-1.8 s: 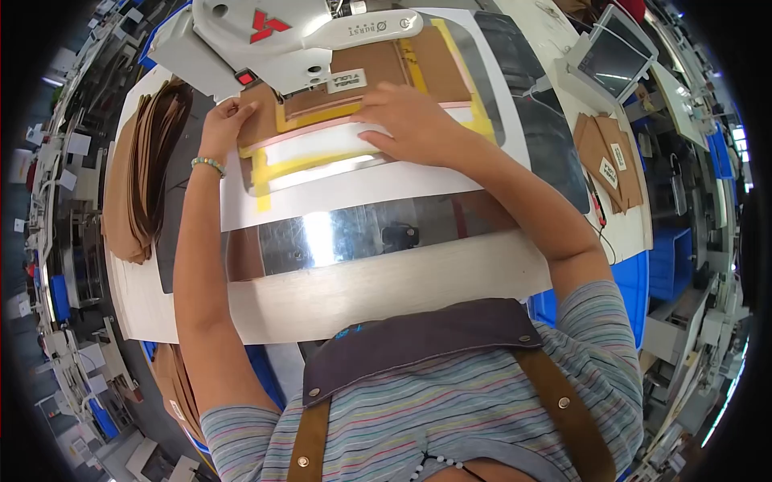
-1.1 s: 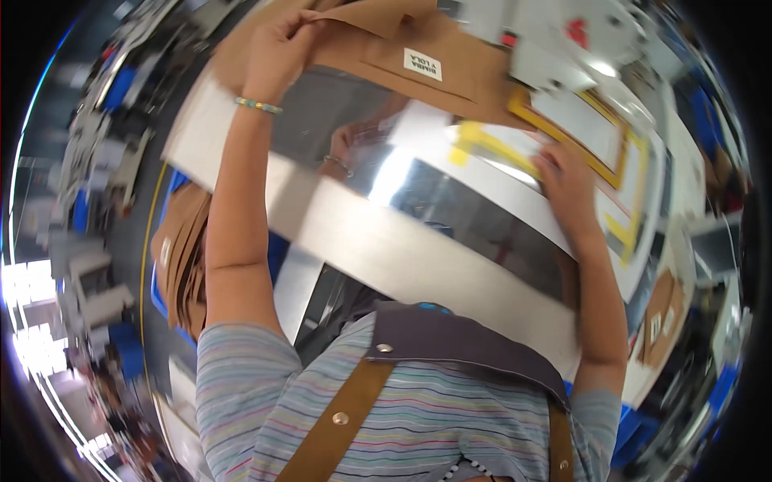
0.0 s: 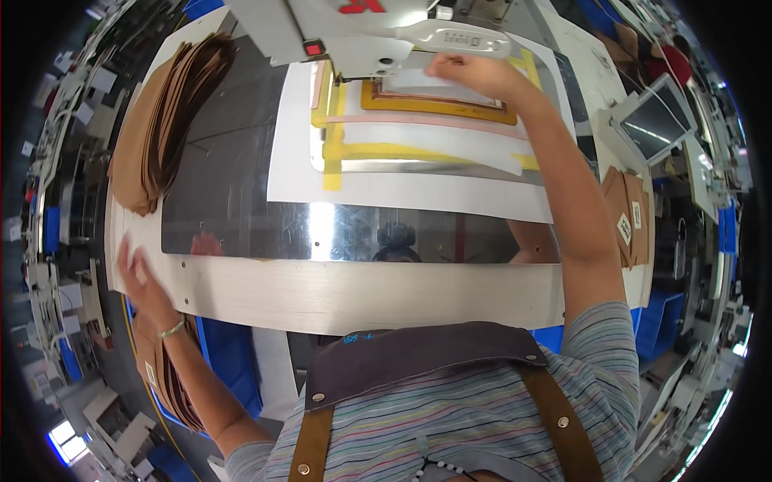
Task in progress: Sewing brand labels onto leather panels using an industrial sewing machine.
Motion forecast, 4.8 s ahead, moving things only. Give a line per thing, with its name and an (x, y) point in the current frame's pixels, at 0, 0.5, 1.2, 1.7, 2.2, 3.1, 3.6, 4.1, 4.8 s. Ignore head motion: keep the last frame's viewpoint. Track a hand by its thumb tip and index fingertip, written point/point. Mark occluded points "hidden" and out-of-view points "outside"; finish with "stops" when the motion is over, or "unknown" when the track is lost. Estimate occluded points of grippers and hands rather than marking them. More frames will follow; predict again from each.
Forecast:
white backing sheet: (428, 82) (423, 84) (439, 82) (434, 83) (428, 80) (447, 80) stops
brown leather panel: (135, 135) (135, 135) (135, 135) (135, 135) (135, 135) (136, 124) (188, 163) (190, 156) (227, 135)
left hand: (138, 252)/(127, 238) (373, 147)/(357, 107) (364, 138)/(354, 109) (364, 138)/(354, 107) (370, 138)/(354, 107) (140, 113)/(143, 114) (235, 176)/(234, 175) (233, 162)/(231, 164) (182, 234)/(183, 216)
right hand: (428, 75)/(437, 74) (398, 95)/(408, 95) (484, 98)/(481, 95) (479, 99)/(480, 107) (392, 87)/(391, 91) (489, 87)/(476, 82) (367, 136)/(336, 137) (270, 114)/(266, 109) (324, 137)/(321, 133)

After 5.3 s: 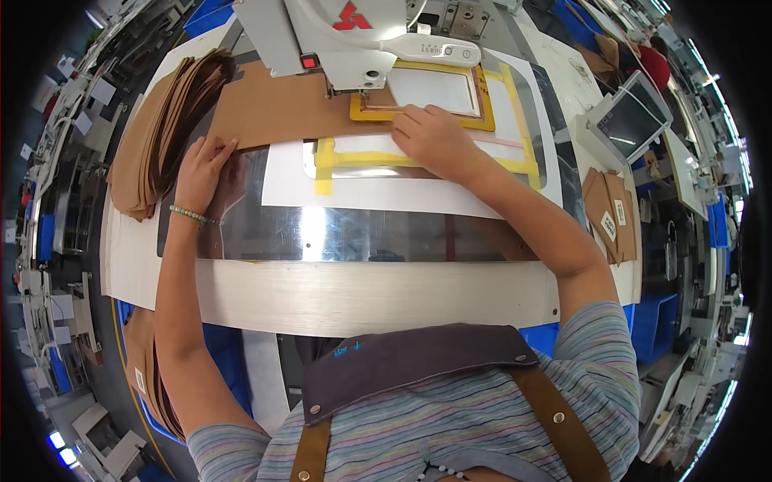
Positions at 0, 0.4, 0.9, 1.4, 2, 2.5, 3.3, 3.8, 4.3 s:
brown leather panel: (302, 106) (340, 104) (438, 96) (445, 99) (431, 90) (424, 93) (459, 99) stops
small brown piece with brand label: (618, 210) (618, 210) (618, 210) (618, 210) (618, 210) (618, 210) (613, 202) (500, 82) (413, 95)
left hand: (223, 162)/(234, 140) (236, 143)/(242, 133) (316, 129)/(332, 116) (315, 145)/(325, 121) (316, 143)/(321, 114) (320, 153)/(321, 125) (285, 146)/(296, 124) (314, 110)/(320, 92) (350, 106)/(364, 94)
right hand: (407, 141)/(404, 138) (433, 139)/(431, 135) (520, 148)/(518, 146) (507, 162)/(514, 136) (514, 163)/(514, 140) (515, 163)/(514, 140) (611, 207)/(614, 214) (509, 86)/(507, 77) (404, 104)/(393, 95)

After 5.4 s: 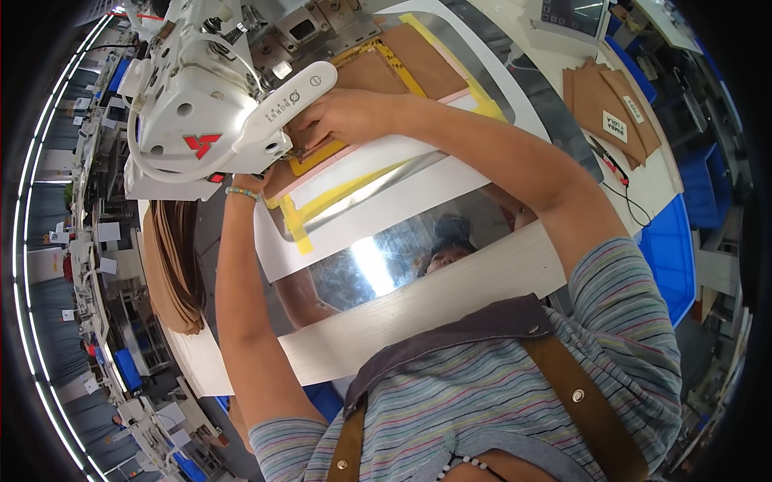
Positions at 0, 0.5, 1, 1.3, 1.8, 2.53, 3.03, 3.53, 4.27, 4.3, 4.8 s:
brown leather panel: (362, 106) (362, 106) (362, 106) (362, 106) (374, 153) (362, 159) (350, 162) (330, 178) (291, 204) (290, 206) (275, 218)
small brown piece with brand label: (341, 106) (338, 100) (347, 124) (359, 135) (366, 150) (366, 151) (355, 155) (336, 169) (297, 196) (295, 197) (280, 203)
left hand: (270, 150)/(268, 131) (273, 154)/(270, 135) (253, 170)/(257, 154) (259, 195)/(264, 182) (296, 208)/(301, 191) (330, 202)/(330, 172) (352, 184)/(356, 154) (347, 184)/(351, 157) (325, 191)/(324, 167) (323, 191)/(322, 167) (286, 226)/(283, 200)
right hand: (328, 136)/(308, 151) (321, 138)/(308, 151) (321, 133)/(305, 135) (332, 144)/(317, 146) (388, 140)/(370, 129) (428, 125)/(411, 109) (413, 129)/(396, 117) (383, 142)/(372, 133) (338, 164)/(331, 158) (335, 165)/(328, 159) (364, 163)/(349, 153)

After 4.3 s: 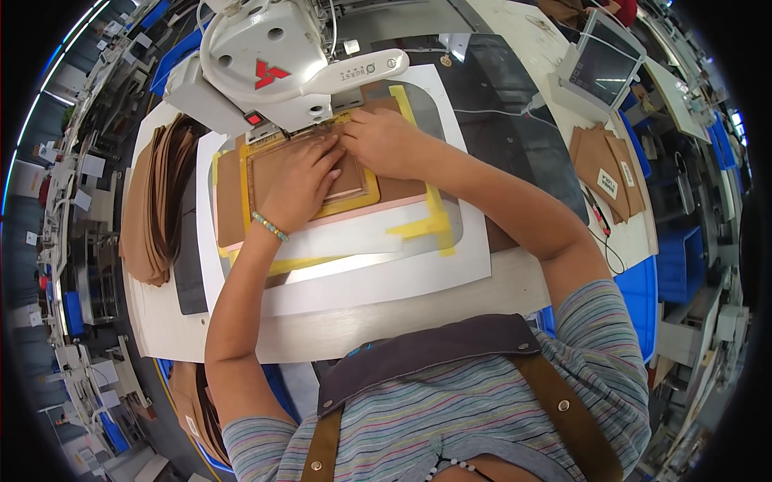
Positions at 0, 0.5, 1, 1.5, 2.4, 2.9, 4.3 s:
brown leather panel: (310, 171) (295, 177) (292, 179) (288, 177) (286, 144) (297, 129) (372, 113)
small brown piece with brand label: (306, 171) (289, 176) (285, 177) (280, 174) (279, 140) (292, 126) (364, 106)
left hand: (336, 173)/(341, 151) (290, 195)/(296, 170) (316, 210)/(329, 185) (316, 208)/(329, 182) (316, 163)/(323, 140) (259, 146)/(259, 129) (300, 128)/(289, 126)
right hand: (353, 152)/(348, 146) (383, 157)/(371, 145) (366, 203)/(343, 199) (364, 199)/(340, 191) (383, 153)/(370, 144) (381, 158)/(368, 150) (381, 168)/(383, 155)

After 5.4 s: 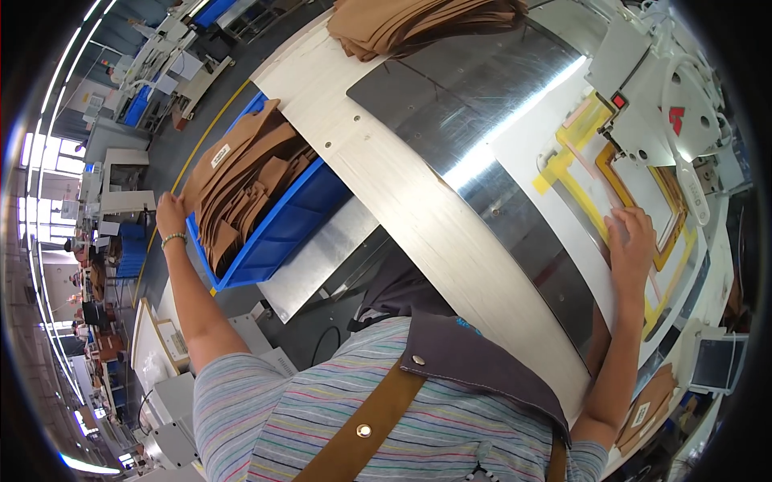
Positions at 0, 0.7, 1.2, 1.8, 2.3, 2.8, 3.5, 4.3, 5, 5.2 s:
brown leather panel: (227, 159) (241, 142) stops
white backing sheet: (603, 205) (619, 226) (633, 188) (640, 189) (637, 195) (636, 192) (644, 201) (644, 193) stops
brown leather panel: (386, 18) (386, 18) (386, 18) (386, 18) (386, 18) (386, 18) (386, 18) (400, 1) (469, 27) (516, 87)
left hand: (180, 193)/(173, 197) (516, 127)/(526, 111) (568, 188)/(583, 161) (577, 193)/(589, 159) (574, 186)/(587, 157) (575, 187)/(591, 156) (577, 192)/(591, 161) (421, 1)/(422, 1) (458, 82)/(462, 78) (462, 111)/(468, 107)
right hand: (612, 221)/(618, 217) (624, 217)/(620, 216) (635, 201)/(630, 196) (652, 198)/(651, 194) (658, 238)/(658, 235) (657, 243)/(654, 233) (651, 181)/(642, 179) (667, 239)/(664, 227) (638, 224)/(638, 208) (570, 195)/(571, 173)

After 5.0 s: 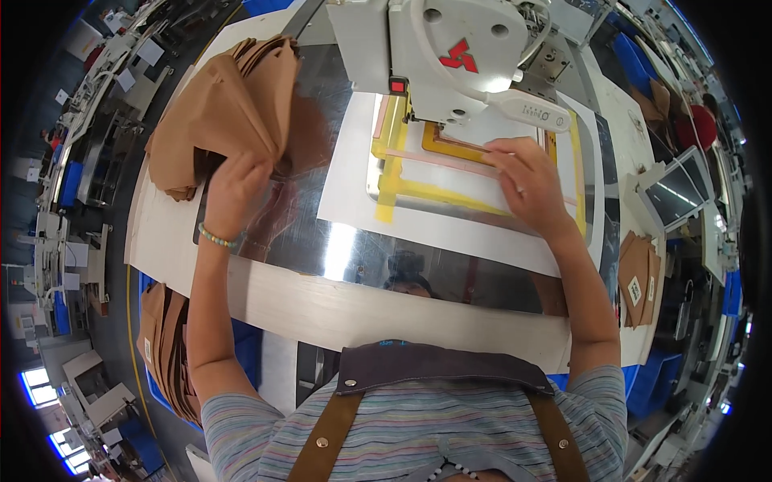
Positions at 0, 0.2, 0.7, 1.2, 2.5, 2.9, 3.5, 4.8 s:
brown leather panel: (247, 108) (315, 137) (333, 139) (334, 143) (466, 129) (501, 140) (494, 135) (485, 131)
left hand: (265, 173)/(265, 167) (284, 196)/(286, 190) (244, 164)/(244, 140) (221, 156)/(217, 137) (345, 156)/(369, 140) (386, 156)/(405, 134) (373, 160)/(385, 130) (364, 157)/(374, 137)
right hand: (502, 170)/(491, 158) (417, 201)/(404, 185) (391, 204)/(383, 196) (408, 204)/(400, 194) (547, 198)/(547, 197) (568, 206)/(574, 188) (570, 210)/(575, 190) (643, 221)/(645, 211)

